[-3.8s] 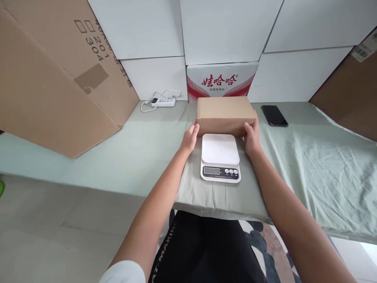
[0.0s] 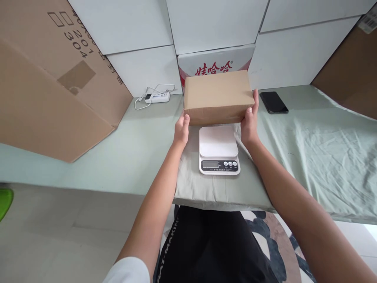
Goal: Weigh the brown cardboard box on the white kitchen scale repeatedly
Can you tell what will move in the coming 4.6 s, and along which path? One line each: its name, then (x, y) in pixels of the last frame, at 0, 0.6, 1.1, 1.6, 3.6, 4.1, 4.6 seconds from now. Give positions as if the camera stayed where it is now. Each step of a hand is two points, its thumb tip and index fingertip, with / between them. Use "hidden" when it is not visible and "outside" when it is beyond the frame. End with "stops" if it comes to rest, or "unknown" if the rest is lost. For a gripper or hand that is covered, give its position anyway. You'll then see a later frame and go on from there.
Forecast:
small brown cardboard box: (217, 98) (227, 122) (227, 123) (222, 90) (218, 107) stops
right hand: (248, 111)/(252, 87) (260, 145)/(268, 117) (267, 142)/(270, 114) unknown

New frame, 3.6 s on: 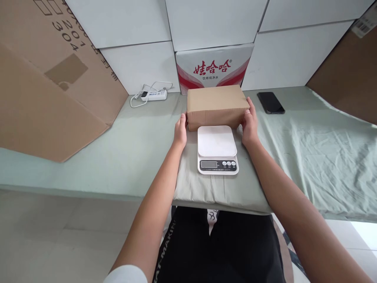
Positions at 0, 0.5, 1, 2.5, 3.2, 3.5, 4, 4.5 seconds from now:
small brown cardboard box: (217, 106) (217, 106) (217, 104) (223, 123) (223, 123) (227, 96) (216, 104) (216, 106)
left hand: (182, 111)/(192, 110) (184, 113)/(194, 116) (187, 114)/(192, 112) (184, 140)/(184, 134) (184, 139)/(189, 132) (178, 115)/(183, 105) (190, 111)/(191, 111) (175, 107)/(177, 105)
right hand: (246, 112)/(244, 98) (242, 112)/(245, 97) (241, 115)/(247, 96) (261, 138)/(262, 113) (270, 138)/(264, 114) (285, 118)/(279, 82) (243, 109)/(245, 94) (276, 100)/(278, 92)

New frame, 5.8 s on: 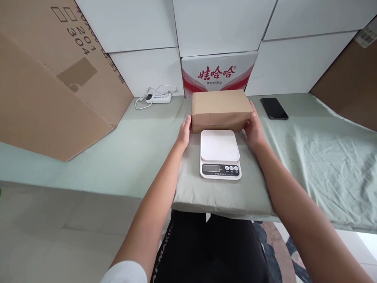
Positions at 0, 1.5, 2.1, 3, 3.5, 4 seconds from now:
small brown cardboard box: (221, 110) (227, 128) (226, 128) (224, 108) (223, 111) (223, 111)
left hand: (188, 111)/(198, 113) (188, 147)/(194, 131) (183, 146)/(192, 130) (194, 117)/(201, 110) (174, 112)/(180, 109) (182, 115)/(196, 113)
right hand: (252, 110)/(248, 101) (262, 141)/(264, 121) (272, 139)/(266, 117) (245, 118)/(254, 97) (258, 113)/(264, 99) unknown

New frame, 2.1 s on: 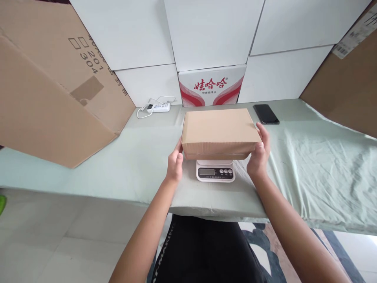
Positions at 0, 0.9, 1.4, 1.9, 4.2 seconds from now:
small brown cardboard box: (219, 134) (219, 115) (218, 117) (218, 117) (221, 106)
left hand: (179, 151)/(188, 137) (190, 124)/(197, 118) (172, 120)/(178, 117) (180, 122)/(193, 121) (179, 121)/(192, 114)
right hand: (259, 143)/(254, 123) (237, 124)/(245, 105) (249, 120)/(255, 106) unknown

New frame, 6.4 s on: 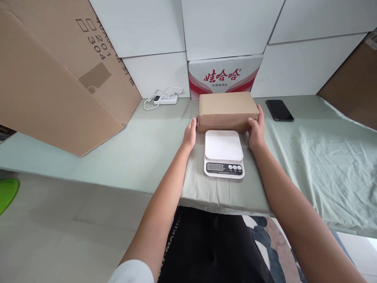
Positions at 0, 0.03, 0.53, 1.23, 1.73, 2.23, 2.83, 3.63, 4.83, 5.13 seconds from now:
small brown cardboard box: (227, 112) (227, 112) (227, 112) (228, 111) (239, 127) (235, 130) (235, 130) (229, 107) (228, 112) (228, 112)
left hand: (194, 115)/(200, 115) (194, 115)/(200, 115) (196, 116)/(204, 117) (198, 115)/(205, 116) (195, 148)/(199, 131) (194, 148)/(199, 134) (190, 146)/(195, 133) (192, 114)/(201, 112) (185, 115)/(195, 115) (186, 115)/(197, 115)
right hand: (246, 121)/(255, 104) (246, 120)/(255, 104) (245, 121)/(249, 108) (245, 120)/(251, 104) (259, 148)/(283, 122) (257, 148)/(274, 124) (269, 147)/(280, 123) (249, 118)/(257, 101) (259, 117)/(263, 106) (255, 119)/(259, 107)

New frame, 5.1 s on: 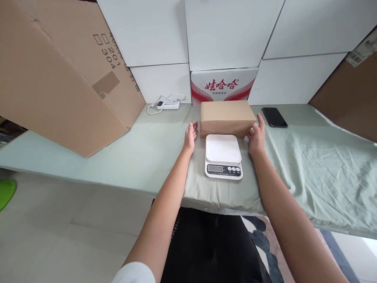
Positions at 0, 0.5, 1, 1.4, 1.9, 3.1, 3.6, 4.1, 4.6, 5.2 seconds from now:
small brown cardboard box: (227, 118) (226, 118) (233, 125) (232, 132) (234, 133) (235, 133) (233, 133) (229, 105) (226, 116) (226, 117)
left hand: (188, 120)/(198, 120) (195, 120)/(201, 118) (201, 141)/(200, 127) (201, 149)/(198, 133) (201, 149)/(200, 134) (182, 143)/(178, 129) (200, 147)/(201, 134) (202, 119)/(200, 110) (203, 127)/(201, 117) (183, 123)/(178, 115)
right hand: (251, 125)/(256, 114) (244, 126)/(251, 111) (255, 144)/(271, 121) (258, 145)/(266, 128) (266, 144)/(267, 131) (279, 142)/(274, 138) (278, 142)/(264, 130) (255, 113)/(261, 100) (245, 120)/(251, 111) (266, 118)/(273, 111)

